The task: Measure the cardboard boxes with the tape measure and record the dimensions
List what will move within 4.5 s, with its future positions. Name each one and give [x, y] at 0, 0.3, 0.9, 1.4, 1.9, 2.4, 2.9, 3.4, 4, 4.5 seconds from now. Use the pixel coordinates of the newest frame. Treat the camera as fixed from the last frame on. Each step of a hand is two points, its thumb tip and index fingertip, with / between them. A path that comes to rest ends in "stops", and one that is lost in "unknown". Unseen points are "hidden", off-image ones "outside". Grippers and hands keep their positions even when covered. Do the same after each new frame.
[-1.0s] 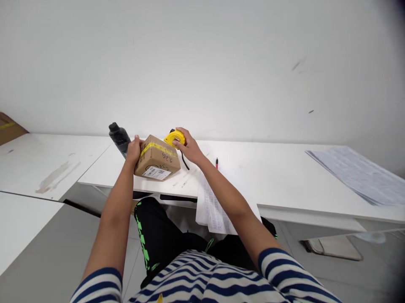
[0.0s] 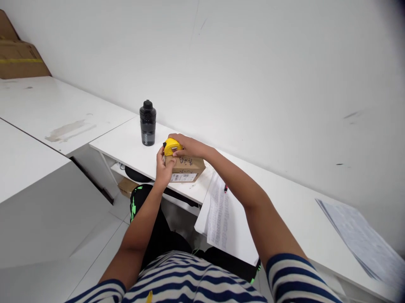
small cardboard box with yellow tape: [186, 167] [188, 166] [186, 159] [186, 160] [185, 158] [184, 152] stops
yellow tape measure: [172, 147] [179, 146] [218, 150] [221, 152] [218, 154] [259, 177] [227, 172] [223, 172] [224, 174] [224, 169]
red and black pen: [226, 189] [226, 189] [226, 189] [226, 189] [226, 189] [226, 189] [229, 177] [250, 182] stops
left hand: [173, 159]/[163, 146] [174, 159]/[169, 146] [174, 156]/[172, 146] [174, 154]/[173, 145] [176, 153]/[169, 141] [210, 178]/[199, 161] [234, 175]/[230, 165] [229, 170]/[224, 163] [231, 172]/[227, 165] [233, 172]/[224, 163]
right hand: [176, 154]/[168, 142] [182, 155]/[175, 141] [219, 158]/[216, 145] [219, 159]/[218, 146] [220, 160]/[218, 152] [250, 180]/[261, 173] [238, 177]/[231, 170] [246, 172]/[237, 176] [240, 174]/[239, 181] [243, 174]/[242, 182]

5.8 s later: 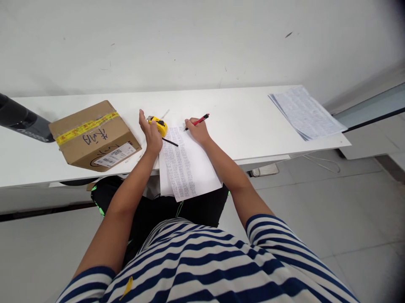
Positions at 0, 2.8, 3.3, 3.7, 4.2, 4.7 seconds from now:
small cardboard box with yellow tape: [95, 136] [95, 136] [95, 136] [95, 136] [98, 141] [103, 146]
red and black pen: [197, 122] [182, 143] stops

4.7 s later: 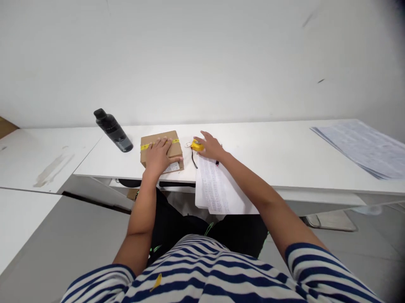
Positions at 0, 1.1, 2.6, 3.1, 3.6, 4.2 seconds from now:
small cardboard box with yellow tape: [162, 151] [168, 160] stops
yellow tape measure: [197, 146] [141, 146] [152, 142] [180, 133] [193, 141] [182, 123]
left hand: [181, 155]/[172, 139] [155, 156]/[139, 144] [143, 138]/[156, 144] [140, 139]/[134, 147] [153, 144]/[151, 146] [138, 146]/[136, 155]
right hand: [200, 150]/[197, 138] [143, 143]/[150, 140] [162, 150]/[165, 129] [181, 141]/[182, 124] [193, 148]/[192, 132] [187, 132]/[184, 115]

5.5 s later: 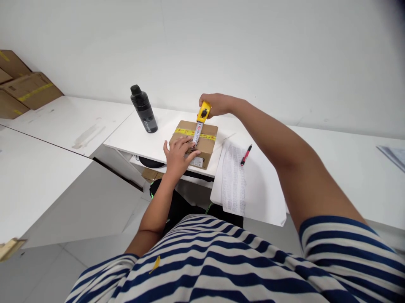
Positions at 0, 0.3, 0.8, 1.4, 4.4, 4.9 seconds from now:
small cardboard box with yellow tape: [196, 144] [197, 145] [184, 135] [174, 145] [180, 129] [180, 129]
yellow tape measure: [204, 112] [221, 101] [203, 111] [158, 126] [259, 155] [254, 160]
left hand: [197, 151]/[194, 146] [197, 155]/[183, 131] [163, 135]/[161, 133] [162, 137]/[153, 127] unknown
right hand: [207, 120]/[199, 108] [215, 114]/[217, 96] [200, 118]/[195, 98] [159, 128]/[149, 121] [246, 151]/[263, 134] [251, 151]/[266, 137]

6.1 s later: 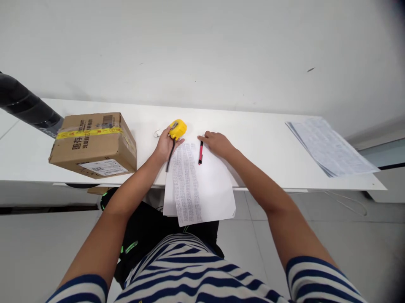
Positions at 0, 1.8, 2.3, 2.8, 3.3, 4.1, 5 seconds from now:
yellow tape measure: [177, 130] hidden [183, 138] [183, 138] [184, 140] stops
red and black pen: [201, 151] [209, 142] [208, 142] [210, 142] stops
right hand: [209, 140]/[200, 138] [193, 142]/[197, 152] [193, 142]/[197, 151] [194, 141]/[198, 151] [195, 141]/[199, 151] [199, 136]/[200, 145] [197, 136]/[197, 145]

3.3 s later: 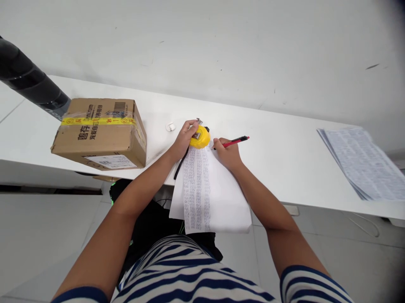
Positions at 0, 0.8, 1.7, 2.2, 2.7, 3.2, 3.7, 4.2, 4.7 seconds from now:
yellow tape measure: [200, 136] [199, 137] [199, 140] [199, 140] [200, 141] [200, 142] [200, 141] [174, 144] [93, 155]
red and black pen: [232, 142] [234, 145] [231, 144] [231, 145] [230, 145] [229, 145] [204, 160] stops
left hand: [198, 122]/[199, 124] [198, 121]/[197, 124] [201, 125]/[199, 127] [200, 125]/[200, 125] [200, 127]/[203, 120] [201, 127]/[205, 118] [203, 129]/[205, 117] [88, 184]/[141, 148] outside/[20, 187]
right hand: [212, 139]/[214, 151] [218, 134]/[216, 144] [215, 134]/[213, 144] [214, 135]/[212, 144] [213, 135]/[211, 144] [213, 136]/[211, 144] [216, 141]/[217, 125] [174, 158]/[158, 147] [117, 165]/[106, 165]

